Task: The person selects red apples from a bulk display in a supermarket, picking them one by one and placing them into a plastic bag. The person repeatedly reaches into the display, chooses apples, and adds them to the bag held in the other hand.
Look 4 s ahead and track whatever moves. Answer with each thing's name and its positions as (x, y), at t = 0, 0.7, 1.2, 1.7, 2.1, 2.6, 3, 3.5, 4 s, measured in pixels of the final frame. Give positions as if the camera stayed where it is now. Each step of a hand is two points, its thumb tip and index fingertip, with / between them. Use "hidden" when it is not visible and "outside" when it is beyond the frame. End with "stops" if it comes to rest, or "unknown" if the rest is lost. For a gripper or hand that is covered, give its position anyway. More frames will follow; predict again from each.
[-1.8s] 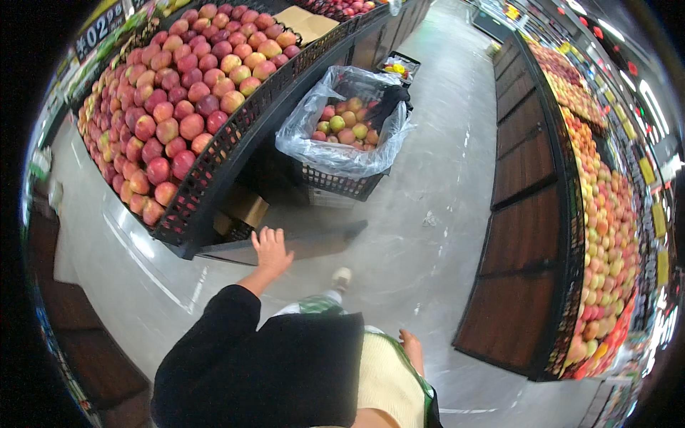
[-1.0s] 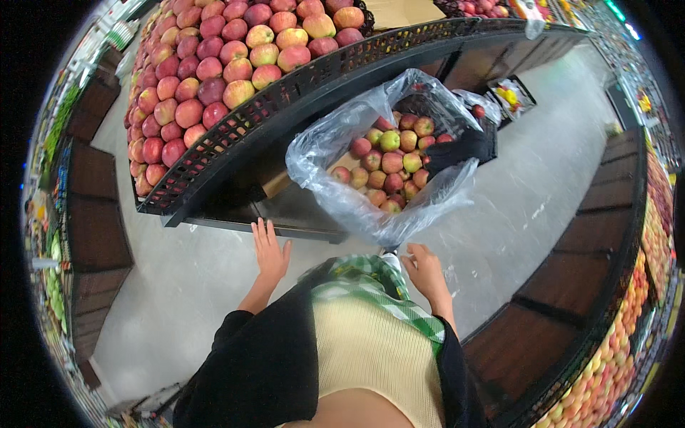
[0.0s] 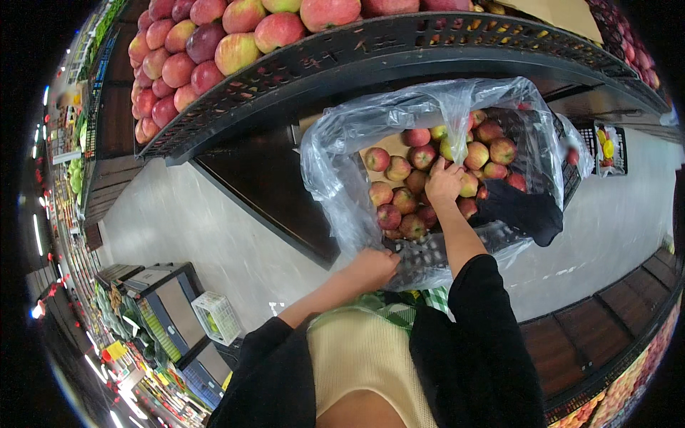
red apple with a green patch: hidden (399, 244) (367, 258) (337, 253) (344, 264) (328, 279) (318, 275) (308, 267) (279, 274)
red apple: hidden hidden (379, 216) (331, 210) (345, 220) (327, 237) (314, 235) (299, 230) (259, 243)
orange-yellow apple: hidden hidden hidden (412, 225) (384, 236) (367, 249) (355, 245) (336, 235) (292, 241)
yellow and pink apple: hidden hidden hidden hidden hidden (383, 194) (383, 171) (403, 194) (441, 239)
small red apple: (377, 159) (377, 159) (377, 159) (377, 159) (377, 159) (377, 159) (381, 164) (386, 169) (395, 217)
left hand: (392, 273)/(390, 263) (382, 210)/(405, 215) (348, 203)/(394, 222) (300, 204)/(351, 193) (311, 206)/(372, 210) (290, 221)/(343, 218) (280, 226)/(331, 222) (270, 226)/(318, 221) (238, 243)/(268, 230)
right hand: (433, 176)/(445, 161) (432, 207)/(432, 187) (393, 213)/(386, 186) (402, 232)/(416, 214) (387, 259)/(393, 220) (383, 224)/(380, 205) (369, 182)/(376, 171) (384, 150)/(387, 152) (441, 212)/(419, 191)

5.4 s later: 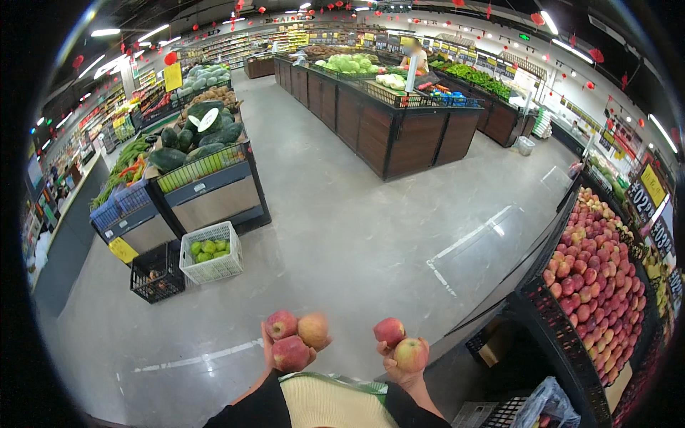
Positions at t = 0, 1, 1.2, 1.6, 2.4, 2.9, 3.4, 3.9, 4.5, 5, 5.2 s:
red apple with a green patch: (290, 353) (405, 205) (439, 191) (497, 187) (532, 175) (554, 184) (565, 188) (575, 186) (590, 207) (595, 217) (595, 217)
red apple: (281, 325) (409, 190) (444, 179) (502, 177) (535, 169) (558, 181) (570, 188) (580, 187) (598, 208) (603, 218) (603, 219)
orange-yellow apple: (314, 328) (423, 205) (456, 194) (510, 191) (539, 180) (561, 192) (571, 198) (581, 198) (600, 217) (605, 222) (615, 224)
yellow and pink apple: (411, 354) (487, 283) (512, 270) (575, 250) hidden hidden hidden hidden hidden hidden hidden
small red apple: (389, 332) (499, 243) (523, 233) (579, 221) (630, 241) (626, 255) (625, 254) (624, 247) (622, 254) (623, 222) (623, 222)
left hand: (261, 319)/(303, 319) (407, 178)/(416, 191) (437, 171)/(456, 182) (498, 170)/(512, 183) (536, 166)/(545, 178) (557, 177)/(565, 189) (568, 184)/(575, 195) (579, 182)/(582, 195) (596, 206)/(602, 213) (600, 216)/(605, 222) (600, 220)/(606, 223)
right hand: (424, 337)/(402, 329) (500, 283)/(493, 266) (524, 271)/(519, 256) (587, 252)/(584, 240) (636, 241)/(634, 242) (631, 256)/(628, 263) (630, 258)/(629, 264) (623, 250)/(630, 259) (620, 257)/(625, 269) (602, 217)/(609, 222) (611, 222)/(619, 226)

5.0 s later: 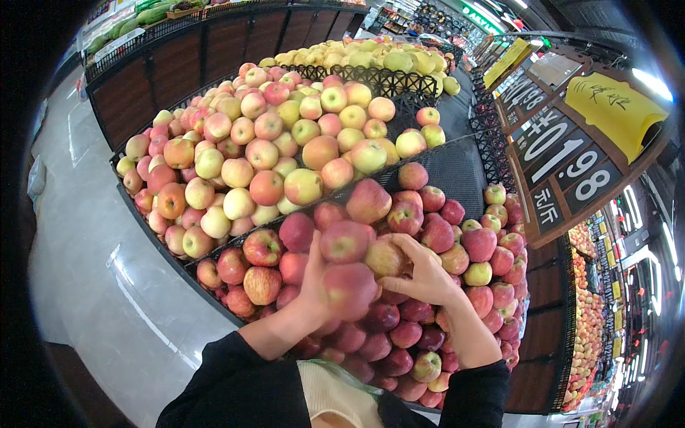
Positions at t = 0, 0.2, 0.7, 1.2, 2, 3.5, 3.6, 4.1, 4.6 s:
red apple with a green patch: (349, 290) (353, 294) (351, 303) (353, 304) (357, 310) (359, 286) (361, 287) (458, 202) (436, 202)
red apple: (345, 243) (351, 247) (350, 258) (354, 259) (434, 188) (413, 184) stops
orange-yellow apple: (385, 258) (413, 221) (395, 186) (385, 185) stops
left hand: (309, 233)/(364, 243) (320, 235)/(378, 246) (318, 240)/(373, 248) (323, 241)/(378, 261) (344, 255)/(381, 272) (336, 249)/(377, 259) (335, 249)/(376, 257) (337, 252)/(385, 260) (345, 262)/(388, 274)
right hand: (382, 282)/(389, 237) (409, 244)/(419, 206) (404, 189)/(409, 169) (397, 203)/(404, 184) (445, 177)/(438, 172) (411, 233)/(423, 209) (393, 268)/(402, 235) (446, 201)/(463, 193) (427, 211)/(445, 195)

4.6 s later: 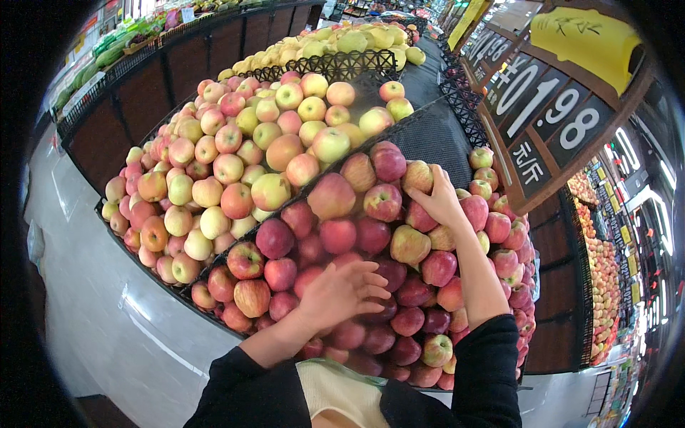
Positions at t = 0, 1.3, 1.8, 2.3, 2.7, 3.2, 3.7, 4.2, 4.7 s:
dark brown cabinet door: hidden (468, 375) (468, 375) (468, 375) (470, 379) (472, 362) (478, 344) (476, 339) (483, 340)
left hand: (326, 260)/(375, 264) (404, 383)/(415, 368) (436, 389)/(446, 375) (480, 404)/(493, 395) (485, 390)/(495, 384) (486, 382)/(498, 371) (493, 367)/(499, 351) (494, 352)/(494, 343) (494, 345)/(489, 346)
right hand: (410, 189)/(426, 168) (421, 415)/(428, 414) outside outside outside (526, 413)/(527, 410) (528, 399)/(530, 395) (539, 355)/(540, 351) (540, 302)/(540, 298)

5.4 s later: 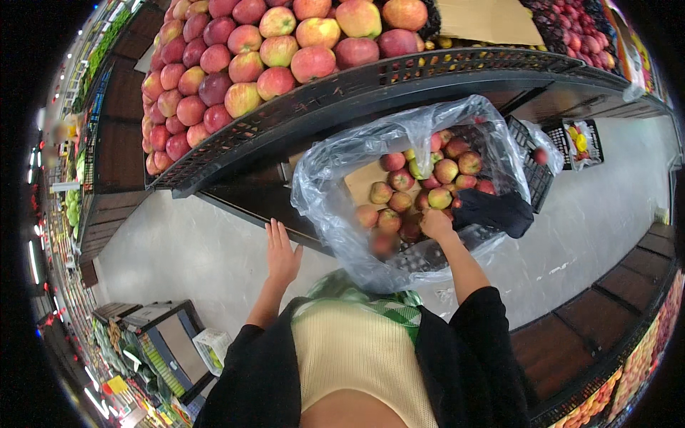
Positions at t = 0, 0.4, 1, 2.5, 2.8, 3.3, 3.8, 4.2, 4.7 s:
dark brown cabinet door: (268, 219) (254, 208) stops
orange-red apple: (367, 216) (367, 216) (375, 216) (335, 251) (336, 257) (333, 267) (334, 263) stops
large red apple: hidden hidden hidden (335, 206) (341, 211) (343, 226) stops
pinkish red apple: (400, 179) (400, 179) (400, 179) (393, 179) (379, 233) (375, 249) (372, 241) stops
left hand: (298, 246)/(279, 222) (309, 243)/(303, 220) (358, 197)/(379, 201) (322, 199)/(356, 196) (343, 211)/(368, 207) (350, 213)/(372, 216) (350, 211)/(376, 218) (349, 206)/(375, 213) (345, 207)/(373, 212)
right hand: (420, 220)/(423, 215) (390, 206)/(415, 200) (401, 189)/(404, 193) (401, 173)/(394, 168) (374, 252)/(388, 223) (437, 169)/(439, 163) (432, 177)/(438, 166) (419, 177)/(425, 171) (416, 168)/(408, 176)

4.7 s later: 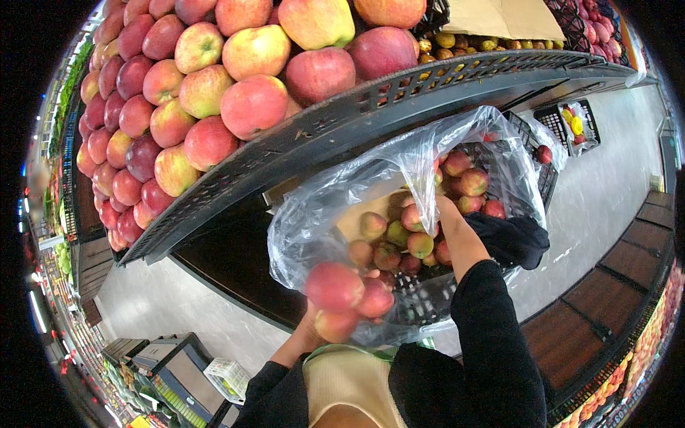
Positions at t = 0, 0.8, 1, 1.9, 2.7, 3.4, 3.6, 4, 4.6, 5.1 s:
orange-red apple: (336, 323) (336, 321) (337, 321) (342, 363) (224, 397) (173, 363) (133, 331) (100, 281) (73, 199) (77, 110)
large red apple: (334, 287) (333, 284) (335, 285) (336, 326) (200, 379) (154, 353) (116, 318) (89, 265) (68, 182) (79, 88)
pinkish red apple: (374, 297) (373, 295) (374, 294) (381, 337) (222, 376) (164, 338) (127, 303) (100, 255) (78, 178) (88, 89)
red and yellow apple: (415, 217) (366, 218) (364, 219) (448, 264) (320, 349) (177, 301) (124, 275) (91, 233) (84, 169) (77, 93)
red apple with yellow streaks: hidden (369, 235) (369, 236) (411, 219) hidden hidden hidden hidden hidden hidden
left hand: (334, 269)/(368, 270) (325, 272)/(362, 269) (328, 272)/(365, 267) (322, 318)/(360, 309) (196, 382)/(203, 371) (158, 362)/(154, 344) (119, 328)/(117, 308) (89, 276)/(91, 257) (67, 186)/(70, 176) (76, 92)/(82, 81)
right hand: (410, 190)/(402, 199) (352, 208)/(349, 209) (348, 213)/(344, 220) (455, 233)/(418, 213) (333, 336)/(300, 339) (170, 287)/(165, 292) (122, 274)/(120, 261) (84, 231)/(89, 211) (77, 171)/(81, 153) (66, 99)/(84, 75)

